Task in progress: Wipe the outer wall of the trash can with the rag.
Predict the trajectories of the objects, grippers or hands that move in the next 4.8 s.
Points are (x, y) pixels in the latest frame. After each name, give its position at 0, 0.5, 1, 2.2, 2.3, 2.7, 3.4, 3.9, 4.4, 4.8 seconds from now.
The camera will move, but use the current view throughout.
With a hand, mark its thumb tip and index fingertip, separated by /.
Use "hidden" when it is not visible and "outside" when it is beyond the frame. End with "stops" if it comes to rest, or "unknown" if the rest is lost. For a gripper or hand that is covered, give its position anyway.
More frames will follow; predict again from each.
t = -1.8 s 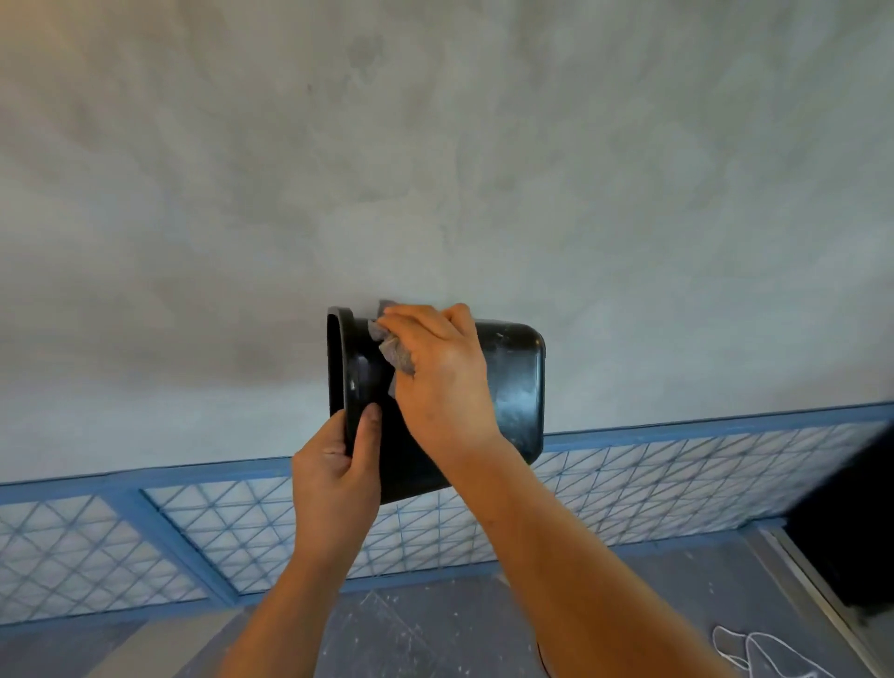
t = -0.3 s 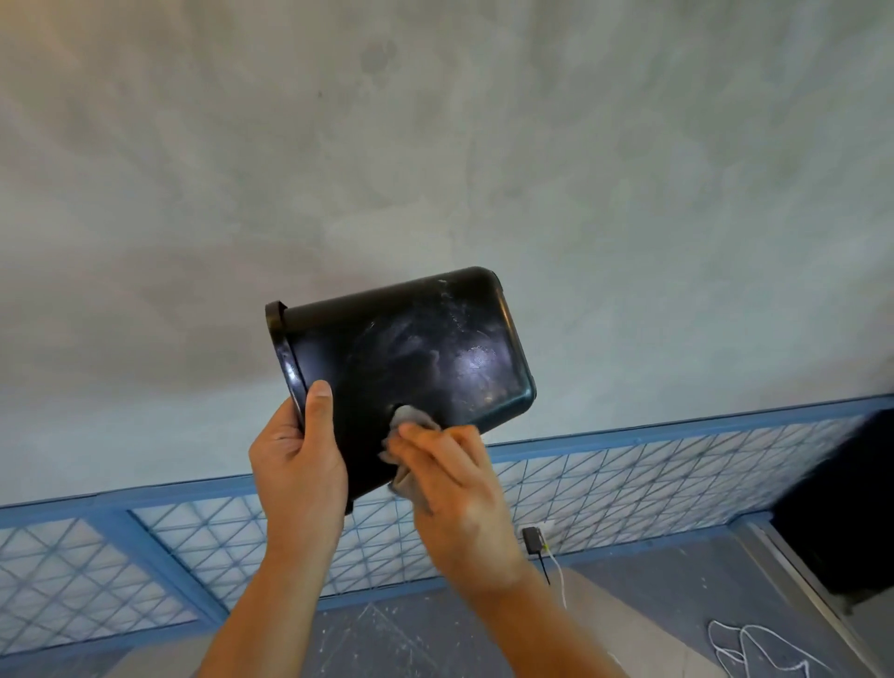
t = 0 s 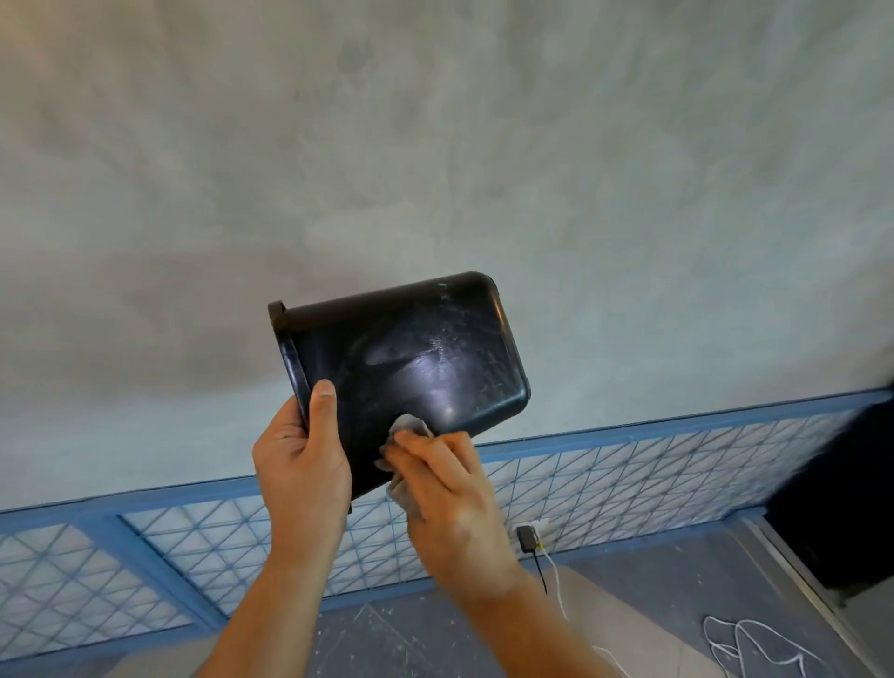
black plastic trash can: (401, 376) (472, 362) (559, 352) (642, 343) (639, 343) (637, 341) (635, 349) (653, 345) stops
gray rag: (402, 450) (545, 405) (606, 401) (663, 370) (685, 357) (686, 357) (680, 332) (686, 323) (667, 350) (650, 353)
left hand: (320, 384)/(346, 425) (402, 371)/(427, 414) (500, 366)/(523, 397) (592, 343)/(598, 378) (595, 343)/(598, 379) (591, 343)/(599, 376) (589, 351)/(601, 382) (605, 345)/(618, 369) (622, 343)/(612, 383) (622, 346)/(604, 389)
right hand: (407, 471)/(396, 442) (547, 415)/(541, 388) (608, 408)/(596, 388) (670, 383)/(657, 358) (687, 363)/(684, 340) (681, 364)/(682, 338) (684, 337)/(672, 318) (689, 329)/(677, 312) (681, 355)/(651, 343) (661, 361)/(642, 345)

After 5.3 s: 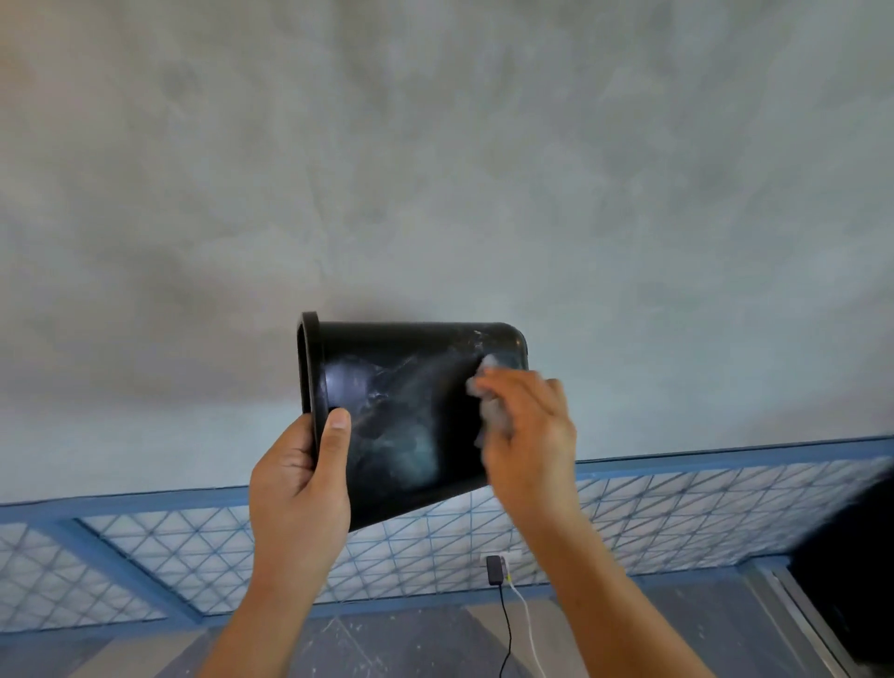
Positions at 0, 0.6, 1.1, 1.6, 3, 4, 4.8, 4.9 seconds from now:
black plastic trash can: (415, 412) (280, 431) (234, 441) (198, 455) (175, 482) (316, 410) (369, 411) (364, 403)
gray rag: (489, 398) (356, 384) (266, 425) (296, 422) (201, 436) (267, 463) (341, 369) (314, 399)
left hand: (335, 417)/(347, 456) (188, 432)/(221, 467) (138, 429)/(175, 474) (106, 459)/(136, 502) (94, 474)/(104, 530) (216, 404)/(242, 422) (275, 380)/(311, 402) (271, 369)/(303, 401)
right hand: (497, 407)/(476, 382) (363, 391)/(338, 365) (274, 433)/(247, 399) (310, 404)/(275, 386) (211, 453)/(188, 412) (282, 469)/(257, 456) (359, 383)/(334, 356) (327, 408)/(304, 390)

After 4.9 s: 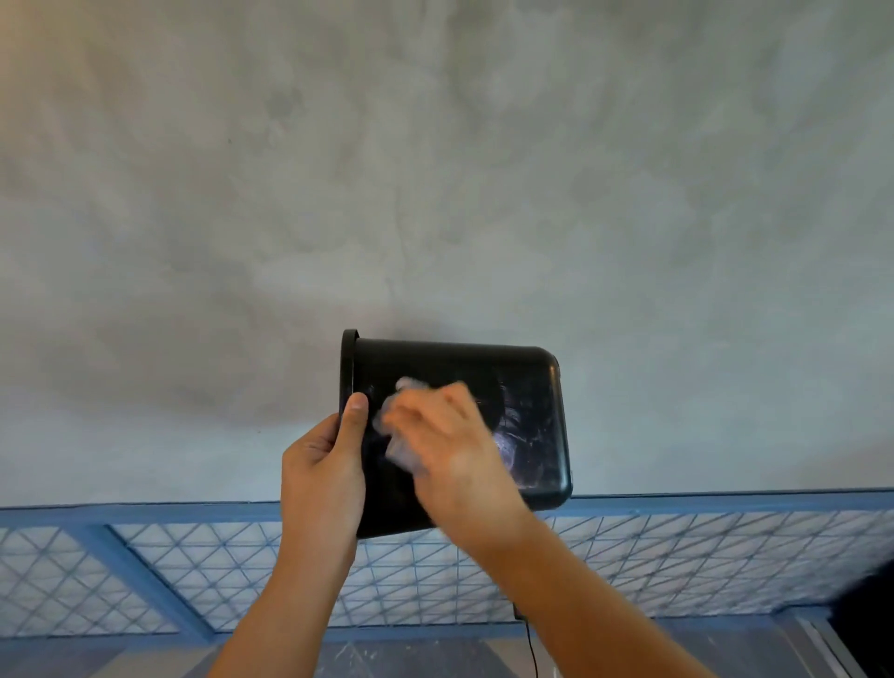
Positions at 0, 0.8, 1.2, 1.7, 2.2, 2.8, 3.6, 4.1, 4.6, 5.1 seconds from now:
black plastic trash can: (453, 432) (454, 420) (438, 427) (447, 430) (423, 431) (409, 437) (436, 460) (433, 468) (419, 467) (416, 461)
gray rag: (400, 425) (424, 391) (507, 440) (413, 456) (392, 445) (474, 414) (508, 411) (433, 417) (426, 412) (482, 429)
left hand: (362, 392)/(390, 427) (365, 372)/(391, 416) (350, 388)/(384, 405) (360, 388)/(394, 419) (328, 392)/(368, 416) (318, 393)/(355, 430) (335, 420)/(346, 478) (381, 452)/(370, 517) (379, 461)/(362, 527) (370, 461)/(346, 531)
right hand: (412, 435)/(390, 415) (440, 400)/(420, 375) (512, 448)/(497, 423) (423, 469)/(405, 445) (403, 457)/(385, 432) (482, 430)/(468, 396) (517, 416)/(505, 387) (443, 425)/(432, 387) (433, 417)/(421, 385) (493, 415)/(477, 391)

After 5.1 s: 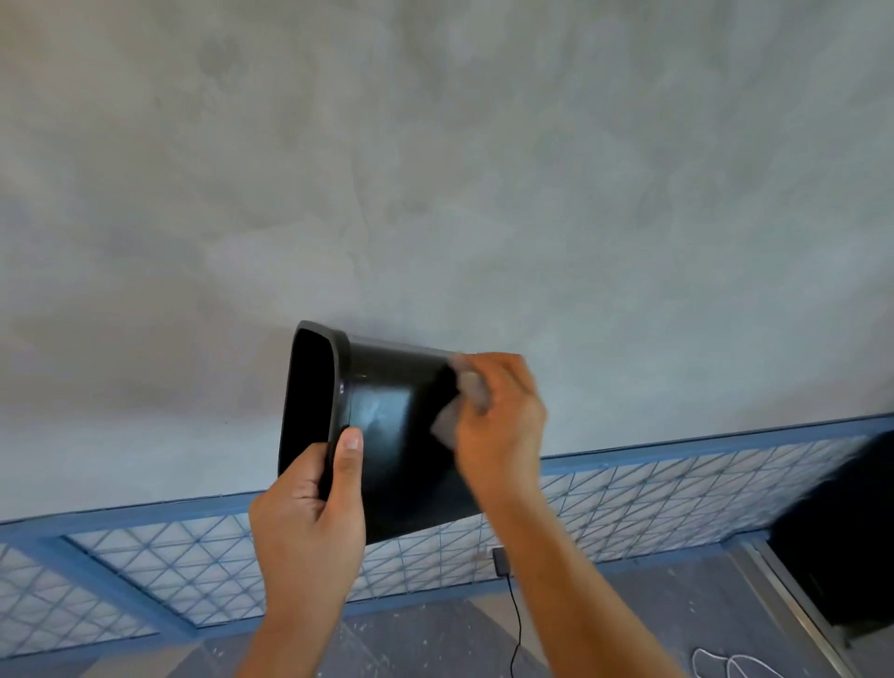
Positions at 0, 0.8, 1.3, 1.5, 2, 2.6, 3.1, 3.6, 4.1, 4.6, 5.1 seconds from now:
black plastic trash can: (400, 435) (412, 435) (400, 427) (400, 426) (424, 414) (444, 431) (405, 443) (386, 446) (329, 457) (284, 461) (278, 470)
gray rag: (462, 398) (461, 462) (523, 472) (523, 438) (431, 483) (384, 492) (542, 412) (506, 421) (465, 434) (463, 440) (455, 466)
left hand: (353, 439)/(333, 511) (315, 406)/(351, 437) (296, 395)/(334, 421) (292, 393)/(331, 417) (326, 385)/(361, 416) (347, 396)/(376, 441) (308, 408)/(328, 455) (284, 419)/(319, 452) (229, 413)/(261, 434) (182, 417)/(216, 437) (183, 421)/(217, 440)
right hand: (472, 383)/(455, 361) (466, 475)/(448, 442) (523, 477)/(504, 455) (525, 432)/(505, 417) (440, 493)/(417, 466) (389, 499)/(371, 488) (541, 372)/(534, 375) (499, 361)/(502, 390) (467, 364)/(449, 378) (470, 413)/(471, 385) (455, 458)/(450, 420)

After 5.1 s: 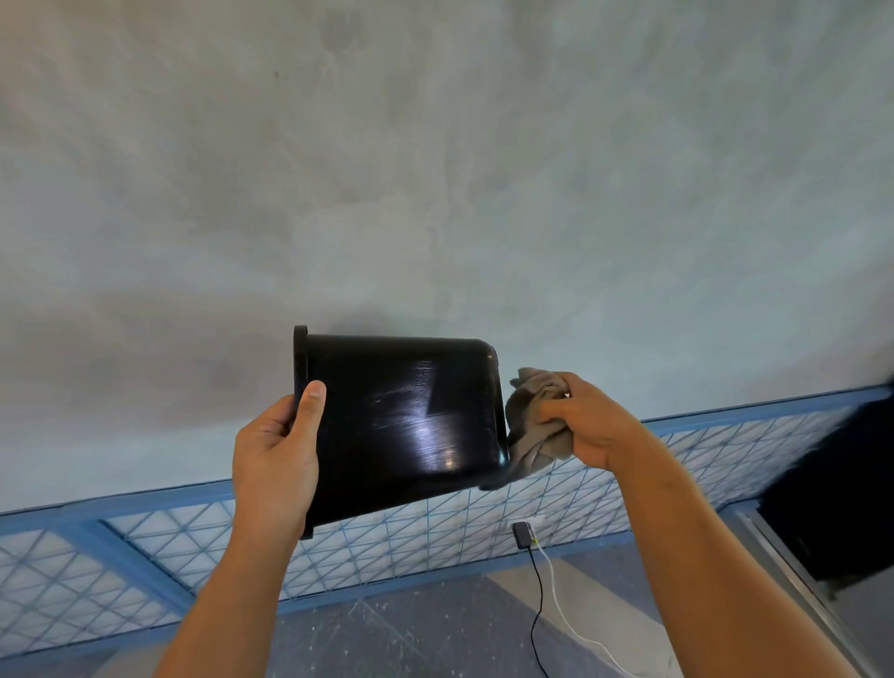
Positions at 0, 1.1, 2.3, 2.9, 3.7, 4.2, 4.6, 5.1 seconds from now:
black plastic trash can: (400, 425) (425, 429) (532, 494) (607, 490) (619, 452) (616, 441) (628, 448) (630, 436)
gray rag: (534, 426) (556, 396) (656, 476) (728, 509) (740, 518) (730, 517) (726, 511) (806, 478)
left hand: (315, 379)/(339, 398) (335, 386)/(360, 414) (452, 398)/(468, 438) (543, 395)/(555, 430) (589, 380)/(567, 414) (552, 395)/(552, 424) (559, 397)/(563, 441) (555, 399)/(566, 435)
right hand: (535, 419)/(524, 385) (559, 347)/(554, 376) (606, 401)/(602, 432) (673, 430)/(668, 460) (702, 473)/(691, 473) (705, 501)/(707, 464) (717, 495)/(714, 445) (802, 428)/(816, 437)

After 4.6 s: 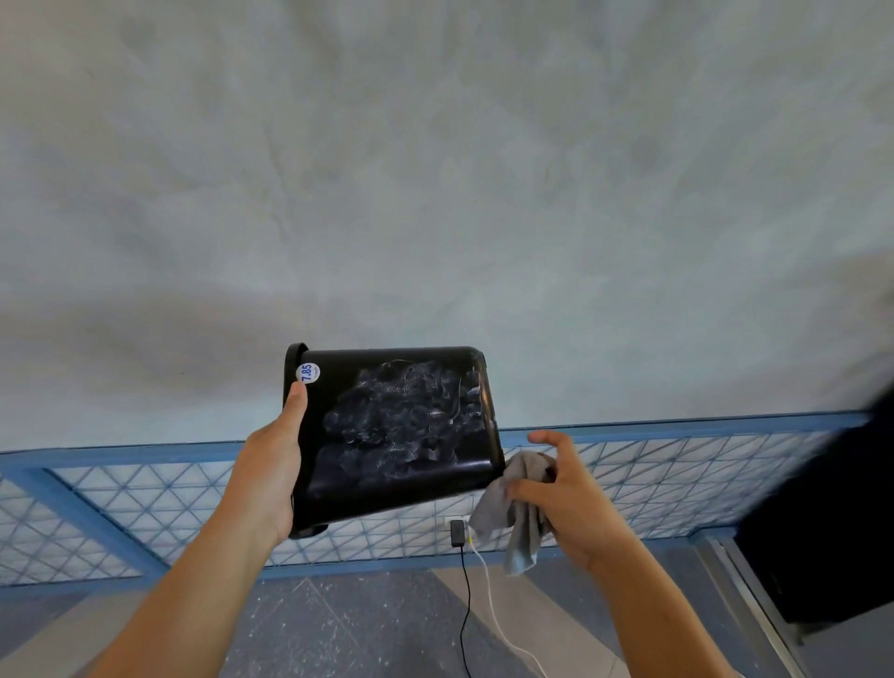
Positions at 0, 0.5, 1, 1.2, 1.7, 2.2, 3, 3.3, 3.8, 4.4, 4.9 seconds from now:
black plastic trash can: (394, 432) (388, 419) (357, 416) (326, 403) (283, 384) (286, 376) (335, 386) (336, 391) (336, 384) (317, 381) (301, 367)
gray rag: (513, 507) (580, 480) (450, 441) (329, 414) (220, 407) (220, 388) (287, 360) (281, 427) (288, 415) (271, 441) (276, 431)
left hand: (304, 374)/(334, 420) (289, 374)/(327, 413) (259, 377)/(305, 405) (228, 371)/(276, 398) (190, 352)/(245, 401) (195, 346)/(249, 387) (239, 348)/(289, 396) (245, 358)/(285, 404) (245, 350)/(278, 419) (230, 354)/(257, 411) (211, 356)/(240, 398)
right hand: (506, 491)/(521, 442) (592, 429)/(593, 438) (448, 392)/(433, 417) (321, 413)/(314, 399) (229, 403)/(221, 396) (232, 391)/(221, 387) (295, 356)/(291, 352) (294, 425)/(279, 419) (304, 417)/(284, 413) (288, 451)/(271, 443) (287, 441)/(273, 425)

